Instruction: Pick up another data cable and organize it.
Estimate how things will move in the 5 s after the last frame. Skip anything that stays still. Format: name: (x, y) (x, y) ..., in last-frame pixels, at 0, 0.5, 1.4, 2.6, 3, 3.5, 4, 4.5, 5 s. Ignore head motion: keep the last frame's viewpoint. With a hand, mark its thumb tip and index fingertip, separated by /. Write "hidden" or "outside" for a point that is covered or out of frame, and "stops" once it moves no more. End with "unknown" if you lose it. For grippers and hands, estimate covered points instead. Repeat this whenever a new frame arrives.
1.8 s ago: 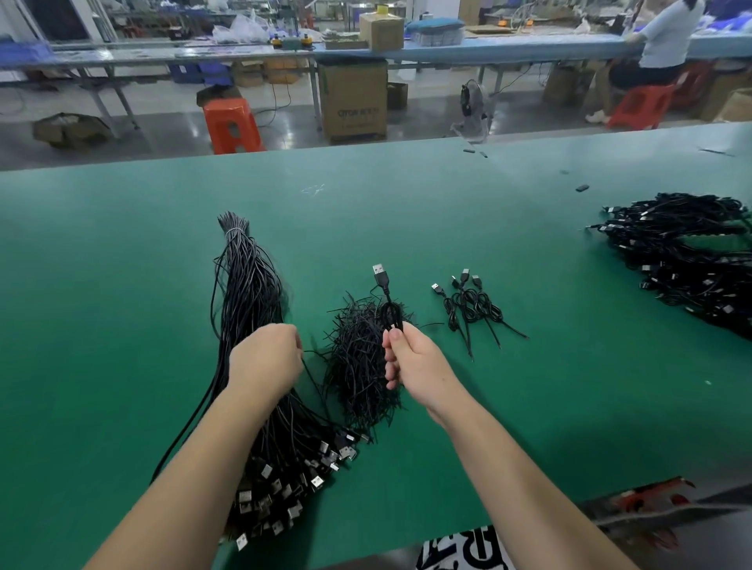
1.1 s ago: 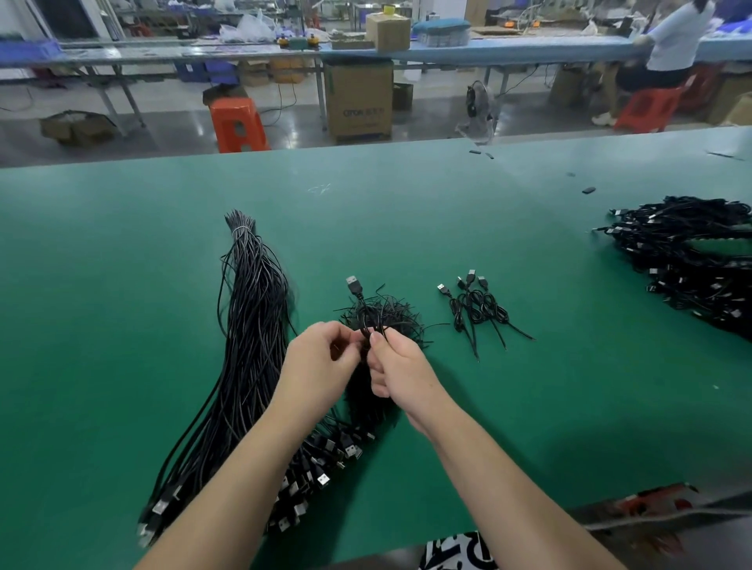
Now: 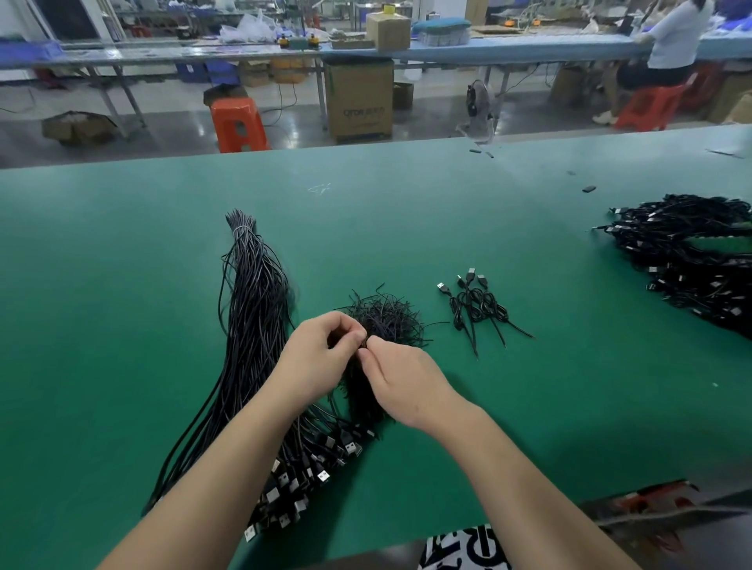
black USB cable: (363, 346) (368, 355) (375, 371) (376, 347) (375, 328) (370, 314) (372, 339) (365, 314) (373, 350)
left hand: (359, 330)/(363, 338) (374, 330)/(362, 357) (354, 351)/(359, 350) (356, 343)/(361, 332) (359, 328)/(361, 331) (354, 322)/(354, 329) (359, 329)/(359, 327) (354, 323)/(355, 324) (361, 338)/(363, 341)
right hand: (360, 349)/(372, 366) (364, 360)/(373, 363) (364, 367)/(374, 374) (369, 324)/(355, 330) (379, 321)/(368, 300) (365, 323)/(362, 321) (368, 320)/(367, 316) (365, 317)/(359, 322) (365, 331)/(364, 329)

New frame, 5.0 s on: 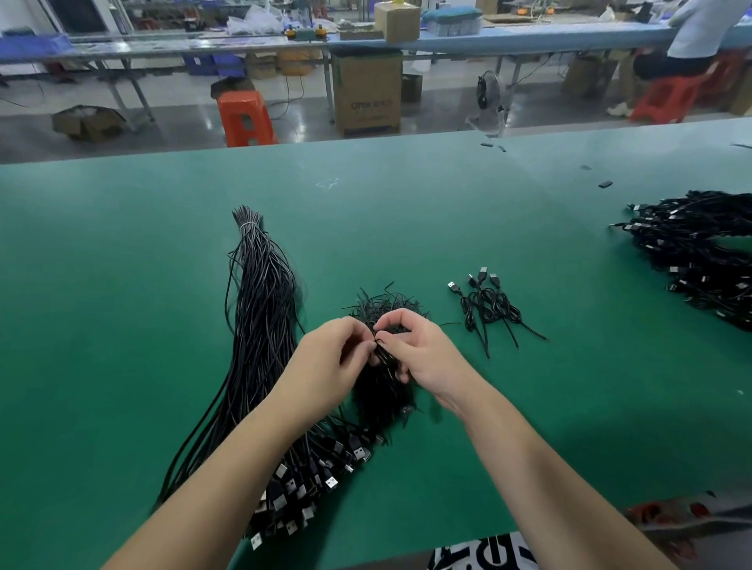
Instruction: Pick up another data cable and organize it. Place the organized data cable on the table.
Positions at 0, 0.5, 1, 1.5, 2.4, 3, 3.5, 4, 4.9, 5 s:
black USB cable: (383, 354) (378, 329) (373, 339) (372, 329) (479, 306) hidden hidden hidden hidden hidden
black USB cable: hidden hidden hidden hidden hidden hidden hidden (298, 356) (355, 343) (359, 344)
left hand: (370, 342)/(373, 345) (357, 329)/(360, 337) (344, 349)/(362, 337) (357, 328)/(362, 327) (288, 355)/(276, 330) (289, 355)/(274, 330) (288, 355)/(274, 331) (276, 341)/(284, 334) (347, 347)/(340, 351) (349, 354)/(346, 358)
right hand: (375, 334)/(374, 332) (366, 339)/(365, 325) (370, 329)/(362, 345) (371, 329)/(357, 339) (472, 304)/(484, 309) (371, 305)/(371, 313) (306, 431)/(301, 402) (327, 362)/(318, 352) (402, 307)/(381, 326) (404, 301)/(385, 315)

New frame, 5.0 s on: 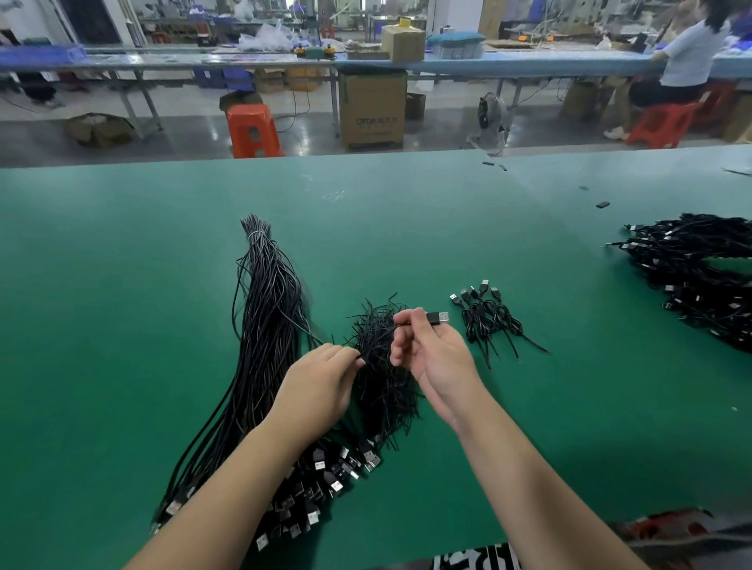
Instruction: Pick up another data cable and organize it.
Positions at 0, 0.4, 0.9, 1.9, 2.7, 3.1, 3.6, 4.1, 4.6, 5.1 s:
black USB cable: (367, 350) (378, 369) (361, 384) (335, 266) (347, 325) (330, 319) (308, 330) (289, 338) (298, 314) (271, 342)
left hand: (356, 360)/(353, 364) (380, 379)/(375, 391) (362, 395)/(346, 419) (263, 286)/(280, 316) (360, 309)/(381, 316) (325, 289)/(363, 293) (283, 252)/(308, 286) (263, 249)/(304, 282) (289, 308)/(311, 309) (257, 274)/(282, 295)
right hand: (411, 310)/(392, 323) (467, 284)/(449, 305) (535, 265)/(516, 279) (534, 264)/(505, 271) (351, 318)/(342, 344) (339, 314)/(335, 340) (317, 314)/(323, 355) (313, 307)/(315, 336) (314, 307)/(318, 333) (314, 345)/(327, 366)

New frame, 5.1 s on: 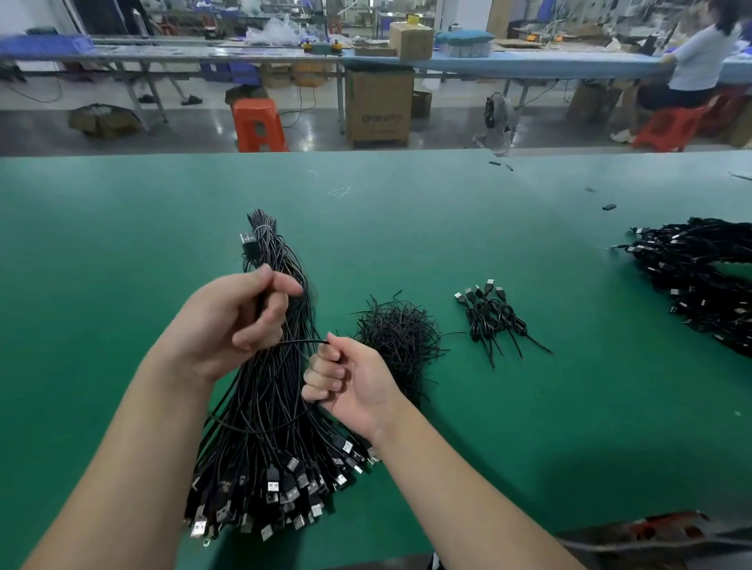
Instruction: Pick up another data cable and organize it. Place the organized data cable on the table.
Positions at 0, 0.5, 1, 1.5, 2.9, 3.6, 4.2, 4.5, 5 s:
black USB cable: (280, 335) (304, 354) (276, 329) (291, 339) (330, 349) (350, 343) (372, 325) (414, 318) (418, 320)
left hand: (267, 267)/(292, 288) (300, 351)/(302, 378) (260, 272)/(281, 280) (296, 329)/(314, 351) (351, 318)/(368, 340) (361, 326)/(348, 351) (380, 312)/(376, 331) (327, 329)/(337, 330) (339, 348)/(343, 348)
right hand: (321, 339)/(334, 360) (316, 339)/(318, 363) (318, 341)/(324, 367) (320, 337)/(318, 357) (315, 378)/(342, 373) (358, 357)/(353, 354) (377, 333)/(370, 354) (417, 326)/(406, 344) (421, 325)/(413, 348)

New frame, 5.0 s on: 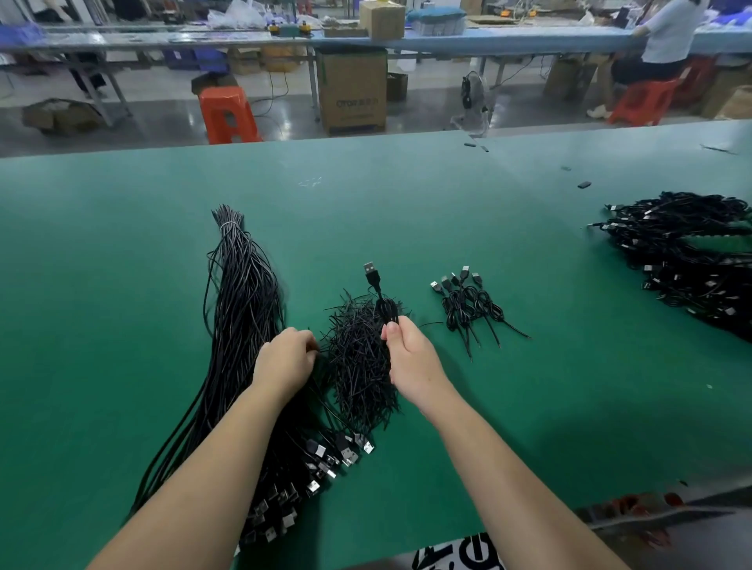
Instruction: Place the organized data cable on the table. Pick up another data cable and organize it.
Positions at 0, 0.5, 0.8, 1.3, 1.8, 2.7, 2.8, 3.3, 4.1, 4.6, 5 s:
black USB cable: (388, 315) (387, 306) (354, 313) (362, 315) (356, 348) (353, 346) (351, 350) (343, 355) (341, 353) (345, 314) (366, 338)
black twist tie: (321, 349) (308, 325) (346, 318) (357, 324) (353, 329) (345, 338) hidden hidden hidden (335, 318) (353, 330)
left hand: (312, 347)/(316, 347) (296, 325)/(299, 326) (347, 315)/(354, 317) (347, 333)/(353, 329) (348, 329)/(351, 335) (341, 326)/(345, 339) (342, 331)/(345, 342) (340, 328)/(321, 364) (330, 352)/(332, 354) (333, 325)/(330, 327) (343, 336)/(344, 335)
right hand: (391, 321)/(383, 345) (388, 312)/(377, 332) (351, 322)/(340, 330) (364, 320)/(357, 341) (355, 339)/(358, 357) (345, 340)/(351, 355) (345, 345)/(355, 362) (343, 365)/(367, 379) (336, 360)/(354, 346) (342, 312)/(341, 330) (352, 317)/(348, 324)

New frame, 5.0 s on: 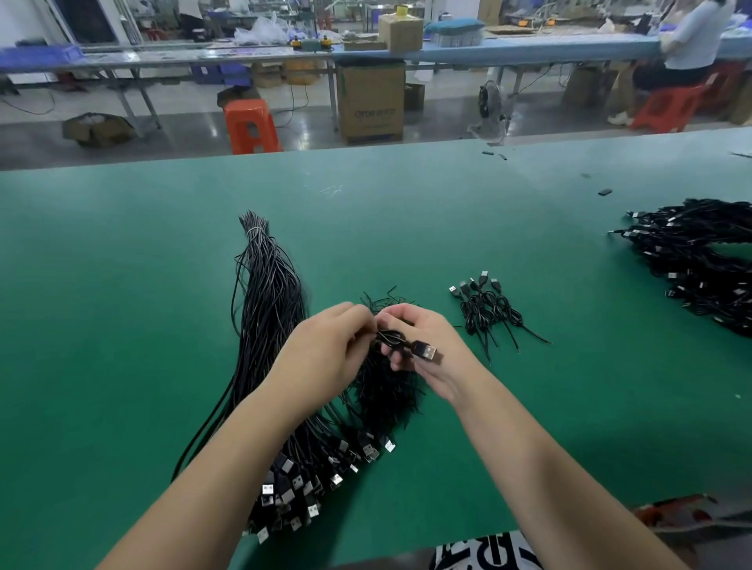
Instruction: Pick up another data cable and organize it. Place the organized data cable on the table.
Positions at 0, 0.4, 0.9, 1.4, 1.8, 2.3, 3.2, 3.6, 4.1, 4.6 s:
black USB cable: (389, 337) (375, 318) (382, 335) (383, 335) (378, 326) (384, 331) (410, 328) (480, 308) (477, 310) hidden
left hand: (368, 334)/(369, 333) (367, 325)/(364, 330) (362, 333)/(363, 337) (368, 331)/(370, 331) (361, 318)/(362, 326) (354, 339)/(368, 335) (324, 330)/(312, 319) (301, 357)/(287, 327) (299, 359)/(286, 330) (290, 356)/(285, 330)
right hand: (376, 317)/(371, 323) (375, 317)/(369, 317) (383, 316)/(367, 323) (378, 316)/(378, 316) (384, 337)/(369, 312) (383, 315)/(383, 350) (400, 327)/(410, 336) (467, 297)/(491, 304) (472, 284)/(487, 284) (307, 423)/(317, 407)

